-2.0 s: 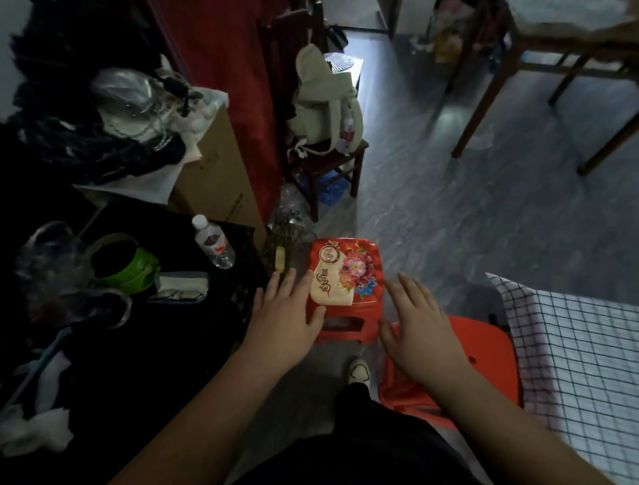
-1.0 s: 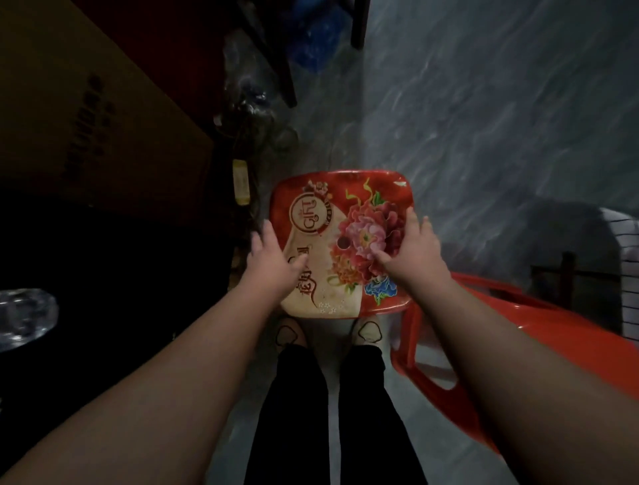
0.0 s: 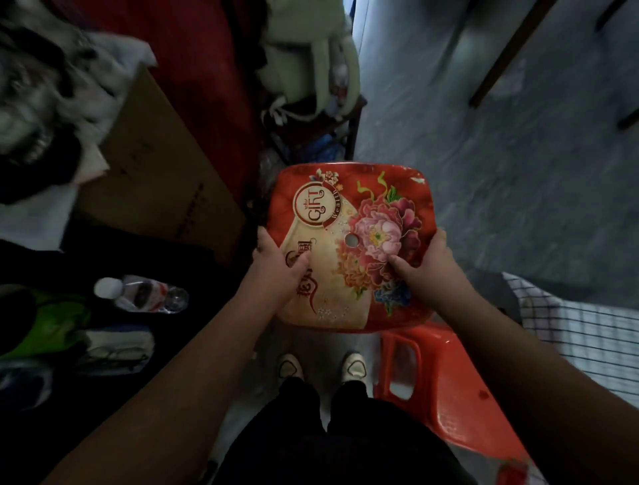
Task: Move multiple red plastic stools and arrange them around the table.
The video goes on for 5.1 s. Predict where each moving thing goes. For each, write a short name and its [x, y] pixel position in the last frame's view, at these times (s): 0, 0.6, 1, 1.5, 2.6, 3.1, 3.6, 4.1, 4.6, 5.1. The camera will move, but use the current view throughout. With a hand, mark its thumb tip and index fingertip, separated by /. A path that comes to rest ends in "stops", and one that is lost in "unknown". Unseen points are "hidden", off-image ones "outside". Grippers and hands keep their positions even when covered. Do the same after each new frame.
red plastic stool with floral seat: [351, 245] [443, 191] [448, 122] [450, 44] outside outside outside outside outside outside
left hand: [307, 251]/[258, 224] [395, 171]/[341, 136] [400, 84]/[348, 44] outside outside outside outside outside [636, 205]/outside outside
right hand: [387, 256]/[430, 234] [515, 233]/[590, 189] [510, 135]/[592, 84] [491, 43]/[562, 17] outside outside outside outside [637, 243]/outside outside

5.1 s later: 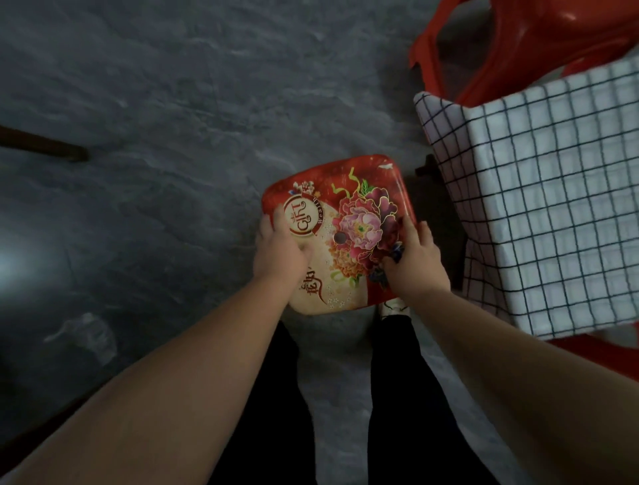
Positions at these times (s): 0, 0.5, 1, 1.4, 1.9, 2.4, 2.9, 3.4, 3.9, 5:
red plastic stool with floral seat: [339, 235] [348, 243] [347, 242] [351, 241] [324, 248] [279, 265] [249, 274] [244, 276] [258, 259] [258, 259]
left hand: [311, 243]/[279, 202] [308, 200]/[308, 158] [312, 211]/[319, 167] [313, 209]/[319, 171] [276, 221]/[283, 188] [224, 240]/[235, 206] [189, 250]/[204, 215] [184, 254]/[198, 214] [103, 220]/[141, 185] unknown
right hand: [387, 258]/[408, 214] [367, 275]/[414, 272] [339, 275]/[375, 313] [340, 277]/[375, 313] [304, 286]/[338, 320] [251, 305]/[283, 339] [214, 313]/[249, 347] [209, 316]/[244, 350] [144, 374]/[188, 367] unknown

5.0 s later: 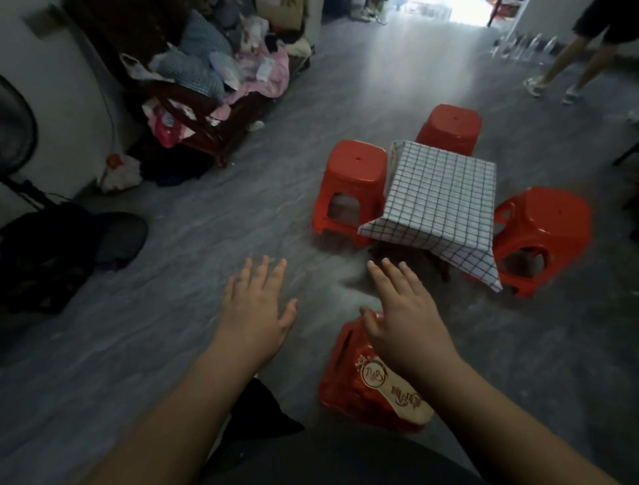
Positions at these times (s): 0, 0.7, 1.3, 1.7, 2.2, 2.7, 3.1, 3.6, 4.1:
left hand: [294, 295]/[279, 253] [182, 150]/[175, 123] [237, 70]/[229, 50] [250, 39]/[246, 24] [297, 20]/[307, 10] [345, 39]/[361, 35] [364, 53]/[382, 56] [364, 96]/[378, 100] [348, 152]/[369, 144]
right hand: [362, 304]/[373, 256] [229, 151]/[243, 124] [266, 69]/[274, 48] [282, 41]/[293, 27] [315, 28]/[336, 28] [347, 56]/[368, 62] [354, 65]/[371, 75] [350, 113]/[360, 124] [340, 163]/[350, 176]

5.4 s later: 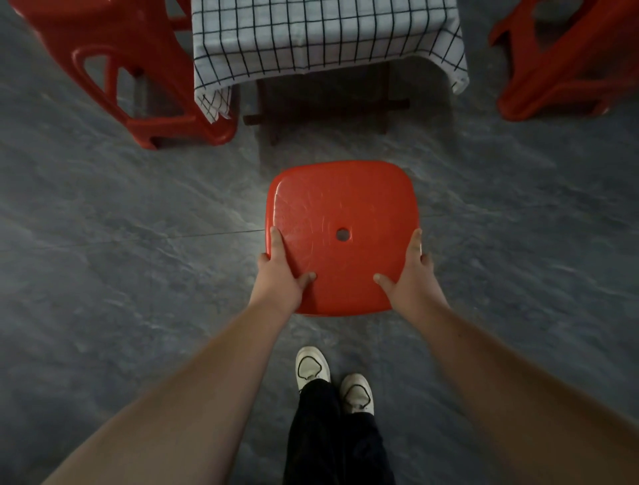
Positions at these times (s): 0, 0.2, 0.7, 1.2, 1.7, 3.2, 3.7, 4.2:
plain red plastic stool: [342, 236] [343, 247] [344, 262] [348, 260] [379, 322] stops
left hand: [313, 272]/[271, 225] [315, 289]/[272, 243] [319, 308]/[276, 262] [299, 304]/[273, 265] outside/[52, 482] unknown
right hand: [376, 273]/[422, 227] [378, 290]/[424, 243] [382, 309]/[428, 262] [403, 305]/[424, 263] outside/[577, 424] unknown

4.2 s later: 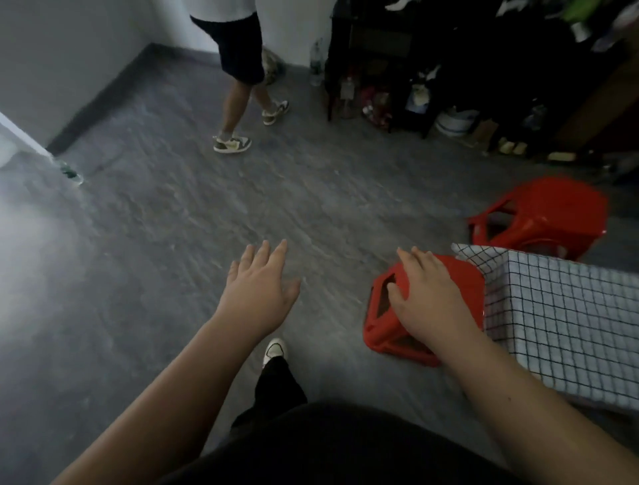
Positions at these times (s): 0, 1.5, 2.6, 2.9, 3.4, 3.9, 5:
plain red plastic stool: [429, 305] [429, 305] [428, 304] [415, 304] [393, 296] [376, 291] [368, 327]
left hand: [298, 274]/[280, 235] [502, 214]/[525, 215] [417, 272]/[446, 263] [403, 269]/[433, 262] [381, 262]/[409, 254] [364, 257]/[392, 249] [380, 173]/[405, 167]
right hand: [392, 285]/[405, 250] [499, 260]/[526, 277] [417, 299]/[445, 323] [400, 296]/[426, 320] [376, 288]/[399, 311] [358, 284]/[381, 306] [368, 215]/[390, 233]

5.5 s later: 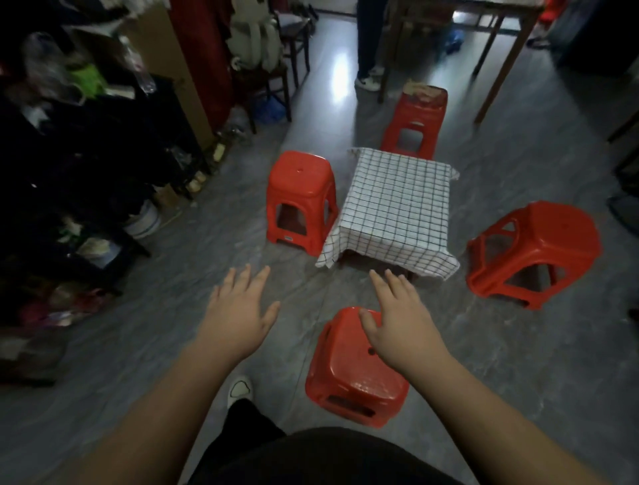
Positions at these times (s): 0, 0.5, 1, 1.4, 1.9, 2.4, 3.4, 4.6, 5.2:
plain red plastic stool: [301, 195] [301, 195] [301, 195] [301, 195] [301, 195] [301, 195] [301, 195] [301, 190] [281, 187]
left hand: [277, 299]/[264, 262] [109, 214]/[97, 186] [79, 162]/[70, 148] [113, 91]/[105, 80] [169, 58]/[170, 49] [230, 58]/[244, 51] [297, 95]/[314, 98] [289, 158]/[311, 154] [270, 153]/[292, 151]
right hand: [360, 305]/[375, 265] [178, 211]/[192, 180] [136, 153]/[149, 130] [175, 103]/[187, 88] [206, 75]/[222, 66] [235, 76]/[256, 76] [278, 106]/[290, 118] [280, 172]/[294, 181] [259, 167]/[271, 176]

